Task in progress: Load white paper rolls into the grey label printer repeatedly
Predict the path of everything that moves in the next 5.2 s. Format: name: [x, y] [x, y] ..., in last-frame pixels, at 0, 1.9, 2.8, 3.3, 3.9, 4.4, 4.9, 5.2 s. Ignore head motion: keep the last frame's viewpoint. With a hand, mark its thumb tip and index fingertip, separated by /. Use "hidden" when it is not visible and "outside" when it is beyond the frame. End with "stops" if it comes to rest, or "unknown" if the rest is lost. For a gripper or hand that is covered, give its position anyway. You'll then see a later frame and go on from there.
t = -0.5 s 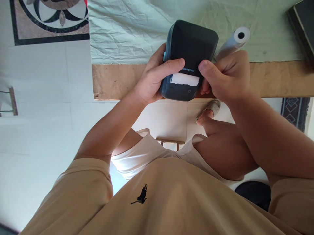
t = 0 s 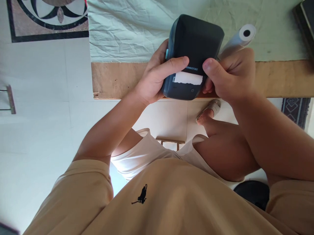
grey label printer: [193, 57] [202, 46] [192, 54] [194, 54] [193, 54] [191, 57] [186, 59] [188, 58]
thick white paper roll with small core: [239, 40] [239, 40] [239, 40] [239, 40] [235, 40] [238, 41] [205, 48] [194, 56]
thin white paper roll with wide core: hidden hidden hidden [290, 24] [285, 16] stops
right hand: [207, 65]/[206, 87] [232, 49]/[220, 81] unknown

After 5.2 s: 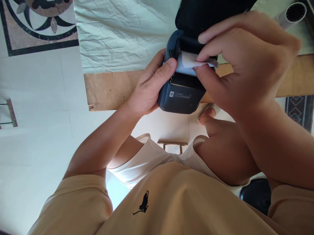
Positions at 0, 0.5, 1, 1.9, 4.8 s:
grey label printer: [185, 68] [188, 65] [194, 71] [192, 66] [187, 66]
thick white paper roll with small core: [192, 64] [187, 74] [192, 92] hidden [258, 37]
left hand: [173, 56]/[186, 57] [188, 84]/[186, 34] [185, 92]/[186, 34] [170, 52]/[193, 36] [168, 53]/[179, 61]
right hand: [208, 67]/[204, 56] [194, 100]/[194, 86] [313, 7]/[253, 26] [203, 78]/[206, 34] [229, 54]/[236, 46]

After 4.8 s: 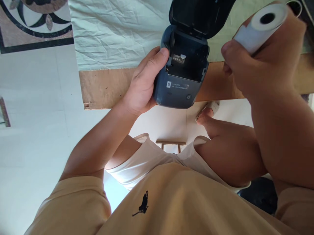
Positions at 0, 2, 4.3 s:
thick white paper roll with small core: [255, 33] hidden [222, 48]
thin white paper roll with wide core: [293, 9] [200, 46] hidden
left hand: [165, 48]/[176, 58] [168, 49]/[183, 51] [178, 65]/[182, 55]
right hand: [226, 50]/[233, 43] [203, 66]/[201, 31] [197, 74]/[206, 94]

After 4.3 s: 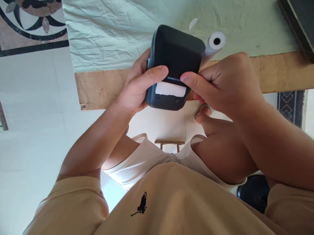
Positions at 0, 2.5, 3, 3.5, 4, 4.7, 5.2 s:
grey label printer: [174, 68] [168, 62] stops
thick white paper roll with small core: [212, 47] [212, 47] [212, 47] [212, 47] [210, 49] [213, 55] [216, 60]
thin white paper roll with wide core: hidden hidden [252, 23] [245, 20] stops
left hand: [167, 65]/[171, 56] [153, 49]/[163, 55] [153, 50]/[163, 56] [154, 50]/[163, 57] [154, 51]/[163, 55] [153, 52]/[162, 56] [154, 52]/[165, 57]

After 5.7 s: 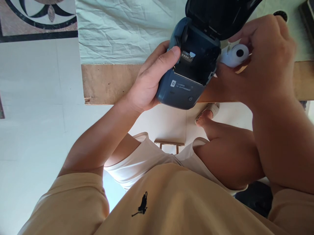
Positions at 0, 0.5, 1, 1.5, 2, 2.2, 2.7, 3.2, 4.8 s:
thick white paper roll with small core: [234, 55] [232, 53] [235, 55] [241, 50] [238, 47] [212, 51] [194, 63] [190, 64] [194, 72]
left hand: [176, 46]/[185, 53] [177, 45]/[186, 52] [178, 45]/[187, 52] [178, 45]/[186, 52] [179, 46]/[189, 52] [179, 46]/[188, 50] [179, 48]/[184, 52] [184, 60]/[188, 46] [186, 77]/[193, 31]
right hand: [224, 70]/[233, 43] [225, 69]/[226, 46] [229, 65]/[226, 52] [228, 67]/[235, 34] [221, 76]/[226, 21] [210, 75]/[220, 4] [203, 71]/[197, 61] [191, 89]/[188, 74] [234, 60]/[240, 51]

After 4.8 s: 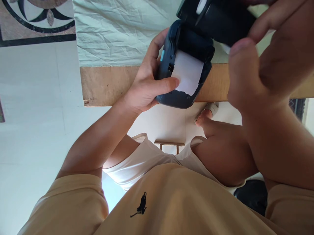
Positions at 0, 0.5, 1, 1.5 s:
left hand: [180, 78]/[185, 33] [182, 72]/[184, 34] [180, 64]/[179, 54] [180, 65]/[182, 55]
right hand: [225, 60]/[231, 51] [198, 79]/[216, 33] [194, 82]/[205, 25] [195, 78]/[200, 27]

